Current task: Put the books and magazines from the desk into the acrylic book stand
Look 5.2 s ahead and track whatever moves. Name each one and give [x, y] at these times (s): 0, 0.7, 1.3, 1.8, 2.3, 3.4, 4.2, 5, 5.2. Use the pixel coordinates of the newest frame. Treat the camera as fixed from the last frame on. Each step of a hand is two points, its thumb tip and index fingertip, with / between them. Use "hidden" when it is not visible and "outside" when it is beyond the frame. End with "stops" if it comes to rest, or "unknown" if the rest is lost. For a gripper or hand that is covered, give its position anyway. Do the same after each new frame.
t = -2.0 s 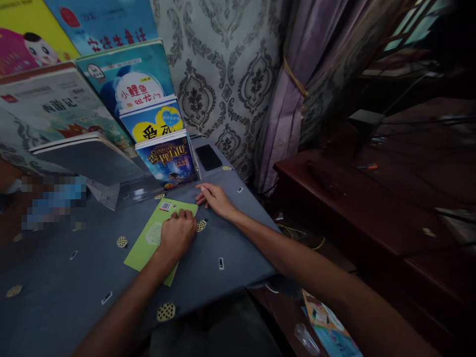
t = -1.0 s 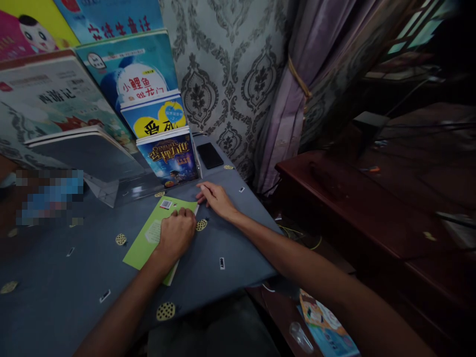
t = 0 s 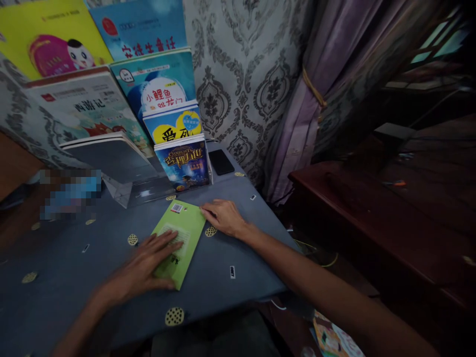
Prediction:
green book with guitar-playing boy on the front: [176, 243] [178, 226] [179, 224] [179, 224] [179, 224] [181, 228] stops
left hand: [174, 279]/[184, 243] [194, 256]/[190, 239] [196, 250]/[193, 242] [194, 247]/[192, 247] [191, 250]/[193, 244] [165, 212]/[169, 203] [164, 213]/[168, 204] [164, 214]/[168, 204] [167, 221]/[170, 208]
right hand: [203, 211]/[202, 214] [200, 212]/[194, 214] [195, 225]/[193, 228] [195, 228]/[191, 227] [195, 241]/[189, 224] [191, 237]/[184, 215] [162, 278]/[149, 260] [179, 218]/[178, 202] [179, 210]/[179, 196]

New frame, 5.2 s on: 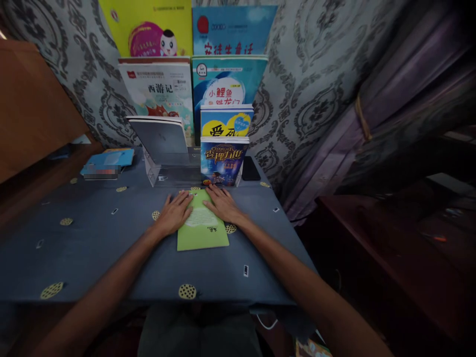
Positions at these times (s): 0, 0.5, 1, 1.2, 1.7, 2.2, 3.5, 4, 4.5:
green book with guitar-playing boy on the front: [200, 218] [200, 220] [195, 226] [196, 228] [199, 226] [188, 211] [187, 201] stops
left hand: [190, 208]/[194, 197] [186, 242]/[200, 230] [174, 236]/[194, 234] [176, 234]/[197, 236] [183, 225]/[199, 220] [182, 210]/[189, 201] [161, 190]/[177, 192] stops
right hand: [203, 201]/[204, 189] [204, 204]/[205, 191] [204, 210]/[204, 195] [204, 210]/[204, 195] [205, 210]/[204, 195] [209, 196]/[200, 200] [197, 200]/[187, 207] stops

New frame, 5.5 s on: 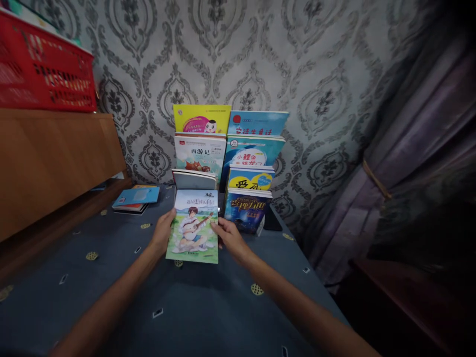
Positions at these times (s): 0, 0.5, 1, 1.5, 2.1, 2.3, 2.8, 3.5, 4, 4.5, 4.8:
green book with guitar-playing boy on the front: [194, 226] [194, 187] [195, 175] [193, 187] stops
left hand: [180, 208]/[182, 213] [179, 178]/[175, 187] [176, 165]/[175, 173] [177, 177]/[176, 182] [181, 183]/[179, 182] [181, 183]/[179, 182] [180, 180]/[178, 183] [181, 178]/[177, 180] stops
right hand: [207, 223]/[207, 227] [207, 190]/[208, 194] [211, 177]/[208, 178] [210, 189]/[208, 189] [206, 196]/[212, 184] [205, 197]/[211, 187] stops

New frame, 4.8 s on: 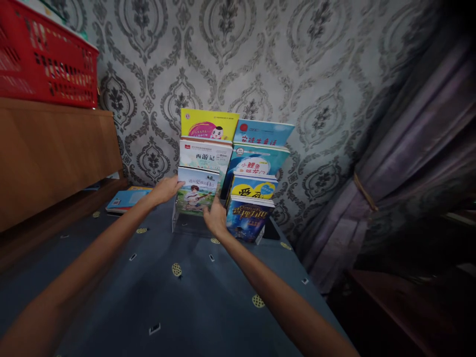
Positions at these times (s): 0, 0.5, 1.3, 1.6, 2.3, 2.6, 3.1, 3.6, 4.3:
light blue book with barcode: [128, 199] [128, 199] [128, 199] [128, 199] [128, 199] [133, 197] [135, 197] [132, 215] [156, 269]
left hand: [182, 183]/[179, 183] [183, 183]/[179, 183] [181, 185]/[177, 185] [181, 186]/[176, 185] [162, 215]/[159, 208] [148, 208]/[144, 201] [146, 203]/[148, 200] [137, 228]/[143, 220] [153, 282]/[164, 267]
right hand: [207, 206]/[213, 196] [208, 206]/[211, 196] [208, 207]/[209, 195] [208, 207]/[211, 193] [193, 271]/[187, 254] [192, 278]/[184, 266] [191, 278]/[182, 275] [190, 280]/[181, 277] [196, 269]/[189, 262]

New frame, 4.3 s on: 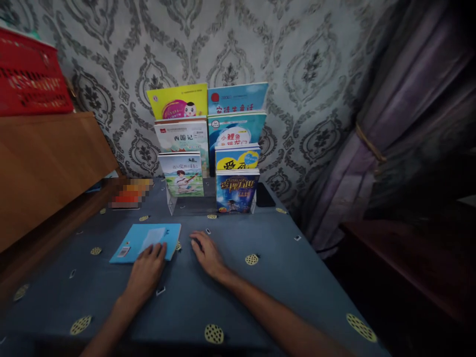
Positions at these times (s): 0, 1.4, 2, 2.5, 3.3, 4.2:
light blue book with barcode: [147, 243] [245, 278] [246, 279] [243, 264] [240, 265] [245, 260]
left hand: [158, 258]/[167, 245] [216, 261]/[209, 257] [222, 305]/[218, 267] [208, 246]/[217, 241] [220, 241]/[227, 233] [228, 310]/[239, 277]
right hand: [193, 241]/[187, 237] [237, 243]/[230, 242] [257, 260]/[249, 246] [266, 288]/[269, 289] [242, 238]/[236, 230] [257, 228]/[249, 225]

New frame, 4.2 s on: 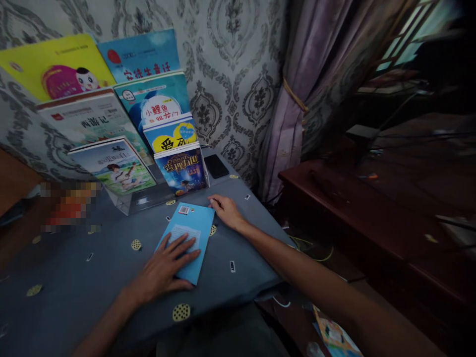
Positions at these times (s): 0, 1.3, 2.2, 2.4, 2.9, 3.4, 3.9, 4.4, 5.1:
left hand: [193, 285]/[200, 251] [211, 217]/[205, 221] [212, 220]/[205, 219] [211, 221]/[205, 219] [188, 286]/[193, 242] [209, 254]/[204, 237] [212, 247]/[205, 236] [209, 248]/[209, 243] [207, 250]/[205, 238]
right hand: [211, 201]/[205, 200] [218, 193]/[211, 195] [213, 200]/[211, 206] [212, 204]/[213, 209] [198, 209]/[192, 209] [182, 208]/[175, 208] [225, 220]/[217, 219] [224, 219]/[216, 217] [219, 234]/[209, 233]

